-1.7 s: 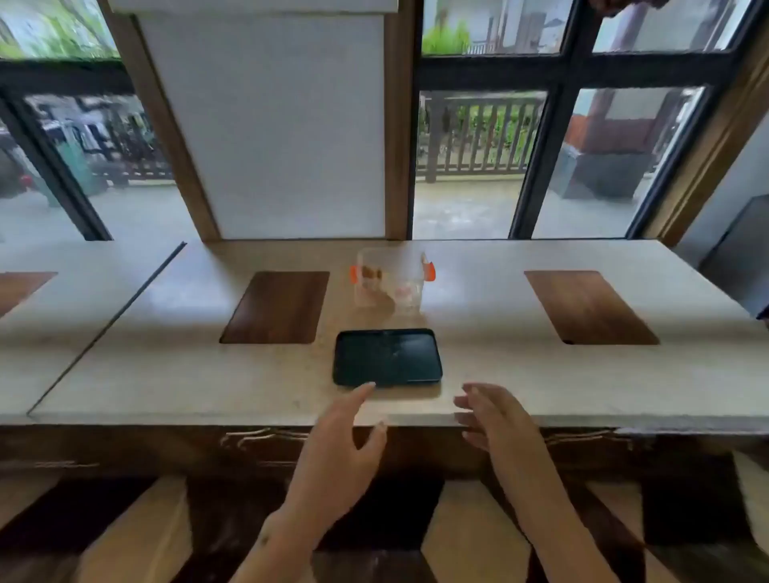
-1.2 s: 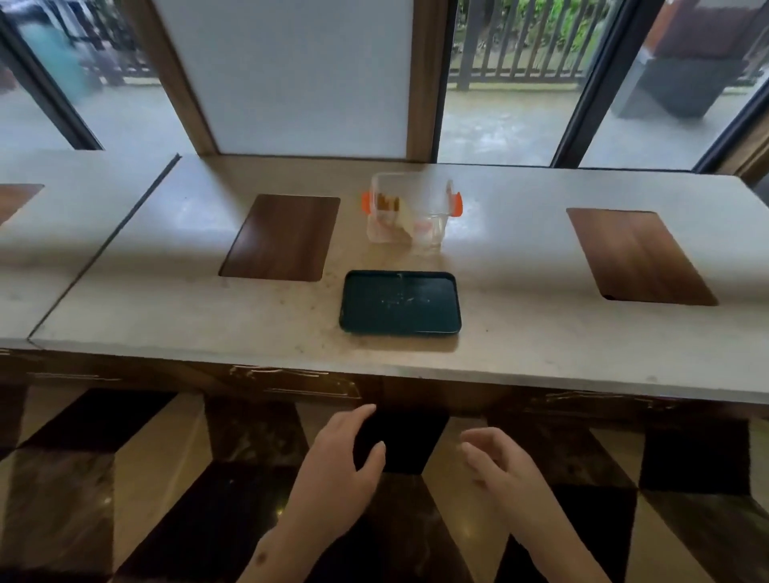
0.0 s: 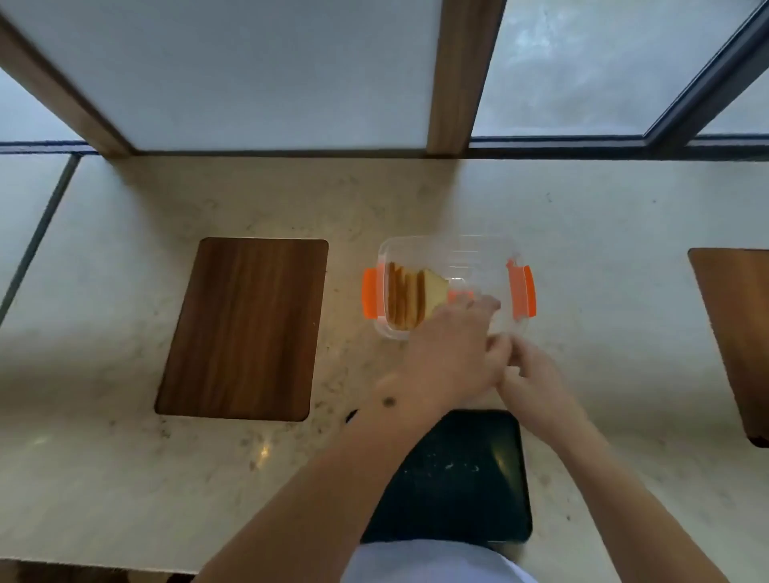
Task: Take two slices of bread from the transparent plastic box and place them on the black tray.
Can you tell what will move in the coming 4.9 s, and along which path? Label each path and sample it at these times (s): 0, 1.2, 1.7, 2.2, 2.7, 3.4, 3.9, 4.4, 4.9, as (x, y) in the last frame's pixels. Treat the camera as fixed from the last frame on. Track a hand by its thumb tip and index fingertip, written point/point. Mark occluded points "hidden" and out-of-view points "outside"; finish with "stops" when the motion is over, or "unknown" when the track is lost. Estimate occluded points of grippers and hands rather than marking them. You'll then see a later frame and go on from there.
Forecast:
pale bread slice: (433, 296) (445, 298) (445, 301) (463, 282) (487, 356) (415, 452) (379, 438) stops
golden-brown bread heel slice: (411, 299) (442, 294) (435, 293) (442, 270) (392, 362) (314, 476) (288, 472) (303, 482) (317, 489)
left hand: (506, 330)/(501, 298) (432, 270)/(438, 254) (443, 273)/(442, 285) (434, 270)/(437, 258) (376, 362)/(373, 338) (293, 486)/(298, 464) (271, 482)/(270, 456) (289, 488)/(285, 462) (304, 493)/(296, 469)
right hand: (483, 358)/(475, 355) (435, 290)/(444, 293) (454, 301)/(458, 285) (470, 275)/(470, 270) (499, 354)/(498, 333) (422, 481)/(424, 465) (383, 459)/(390, 450) (390, 475)/(415, 448) (391, 466)/(418, 441)

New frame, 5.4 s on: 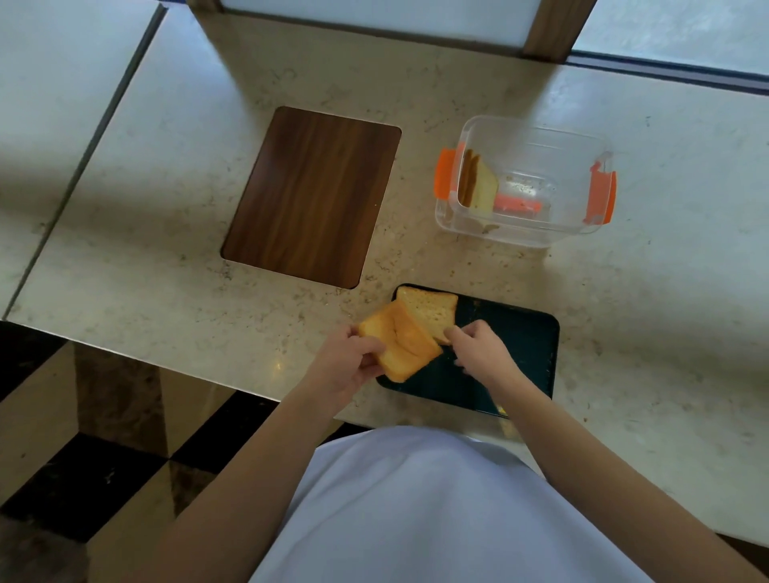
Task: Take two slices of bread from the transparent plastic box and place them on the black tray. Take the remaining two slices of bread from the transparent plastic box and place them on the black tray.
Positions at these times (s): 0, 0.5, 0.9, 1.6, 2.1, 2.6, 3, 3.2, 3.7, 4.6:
golden-brown bread heel slice: (399, 340) (424, 369) (417, 367) (417, 363) stops
pale bread slice: (482, 187) (482, 187) (482, 187) (482, 187) (484, 167) (483, 169) (519, 195) (531, 191) (548, 266) (524, 336)
pale bread slice: (466, 178) (466, 178) (466, 178) (466, 178) (468, 160) (464, 168) (494, 173) (508, 191) (460, 253) (433, 338)
left hand: (384, 348)/(376, 330) (394, 366)/(392, 356) (396, 362)/(388, 350) (396, 359)/(385, 370) (495, 170)/(490, 151) (510, 161)/(499, 174) (496, 186)/(489, 178) (501, 172)/(501, 179) (476, 244)/(471, 229) (440, 341)/(434, 325)
right hand: (444, 329)/(456, 335) (451, 363)/(456, 363) (447, 368)/(447, 356) (440, 368)/(444, 358) (487, 184)/(496, 188) (491, 193)/(483, 200) (521, 200)/(515, 204) (530, 184)/(524, 192) (564, 267)/(556, 257) (518, 346)/(520, 347)

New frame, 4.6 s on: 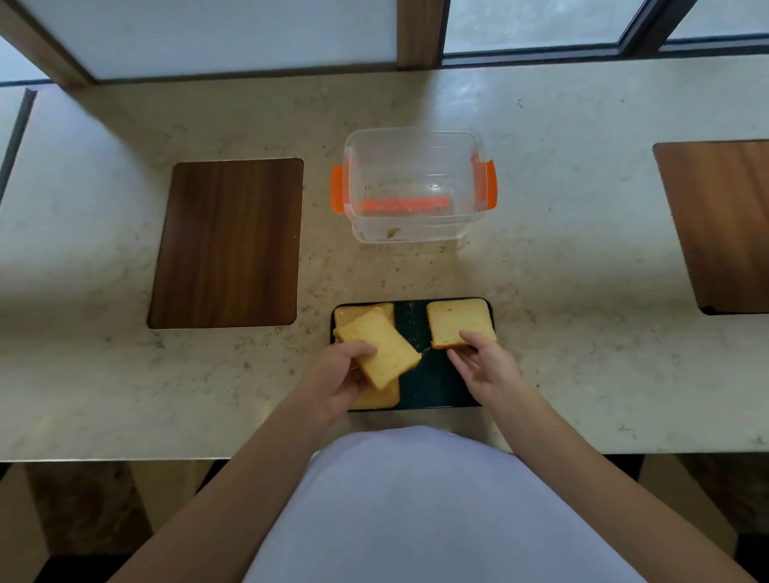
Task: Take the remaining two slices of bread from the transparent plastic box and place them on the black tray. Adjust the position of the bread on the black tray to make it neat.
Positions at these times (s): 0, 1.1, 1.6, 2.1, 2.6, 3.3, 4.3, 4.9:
pale bread slice: (359, 316) (359, 316) (359, 316) (359, 316) (359, 316) (359, 316) (367, 327) (373, 326)
pale bread slice: (379, 349) (438, 359) (465, 382) (465, 377) (461, 378) (467, 375) stops
left hand: (379, 351)/(373, 337) (425, 363)/(413, 338) (434, 387)/(437, 380) (438, 381)/(432, 371) (441, 367)/(428, 348) (377, 362)/(372, 335) (348, 341)/(334, 330) (355, 339)/(344, 329)
right hand: (457, 335)/(460, 334) (461, 360)/(462, 358) (487, 375)/(490, 365) (490, 375)/(494, 359) (476, 376)/(477, 355) (432, 367)/(428, 341) (386, 343)/(399, 326) (393, 341)/(405, 326)

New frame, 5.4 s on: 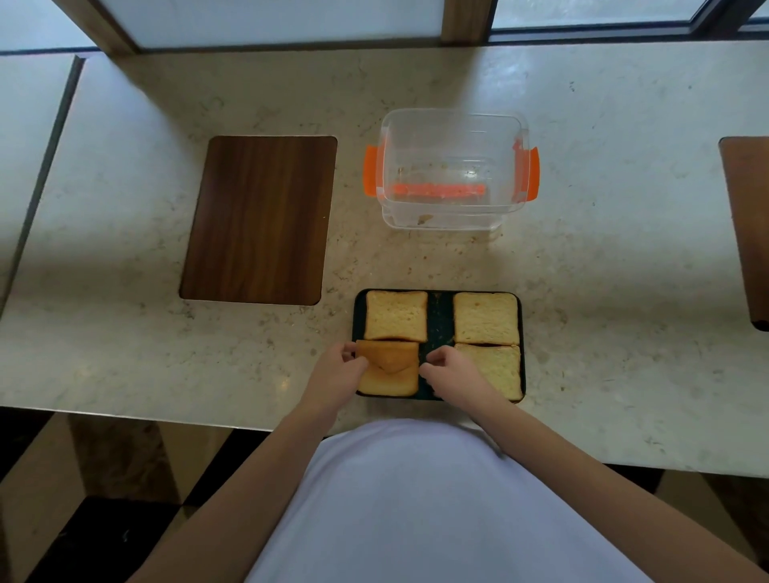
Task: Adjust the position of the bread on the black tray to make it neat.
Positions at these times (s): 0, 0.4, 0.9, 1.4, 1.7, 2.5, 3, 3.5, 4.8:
pale bread slice: (491, 371) (491, 371) (491, 371) (491, 371) (491, 371) (491, 371) (491, 371) (490, 373) (475, 373)
left hand: (363, 359)/(361, 345) (366, 359)/(365, 351) (376, 357)/(377, 355) (413, 333)/(414, 328) (457, 319)/(444, 299) (455, 328)/(452, 312) (438, 324)/(442, 311) (437, 367)/(439, 346) (440, 370)/(440, 356)
right hand: (422, 367)/(425, 357) (414, 370)/(416, 366) (422, 371)/(424, 367) (459, 343)/(463, 335) (507, 330)/(521, 311) (500, 324)/(516, 319) (490, 325)/(502, 326) (515, 361)/(524, 363) (497, 364)/(503, 355)

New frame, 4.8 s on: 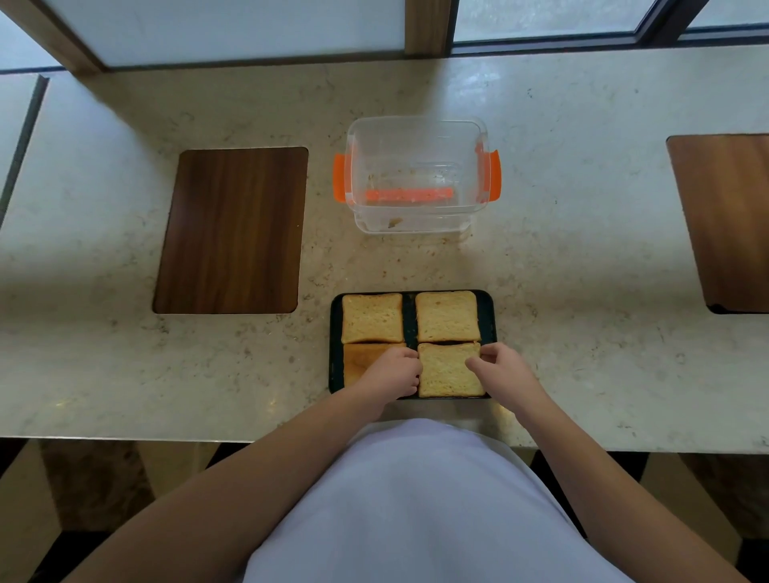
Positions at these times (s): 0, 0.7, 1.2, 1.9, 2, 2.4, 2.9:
left hand: (417, 368)/(417, 355) (429, 340)/(415, 327) (433, 338)/(423, 330) (347, 334)/(339, 327) (348, 338)/(337, 327) (358, 336)/(353, 334) (357, 335)/(353, 333)
right hand: (471, 359)/(478, 351) (465, 340)/(472, 337) (471, 341)/(484, 348) (389, 341)/(399, 342) (388, 340)/(402, 332) (391, 345)/(400, 342) (388, 341)/(399, 338)

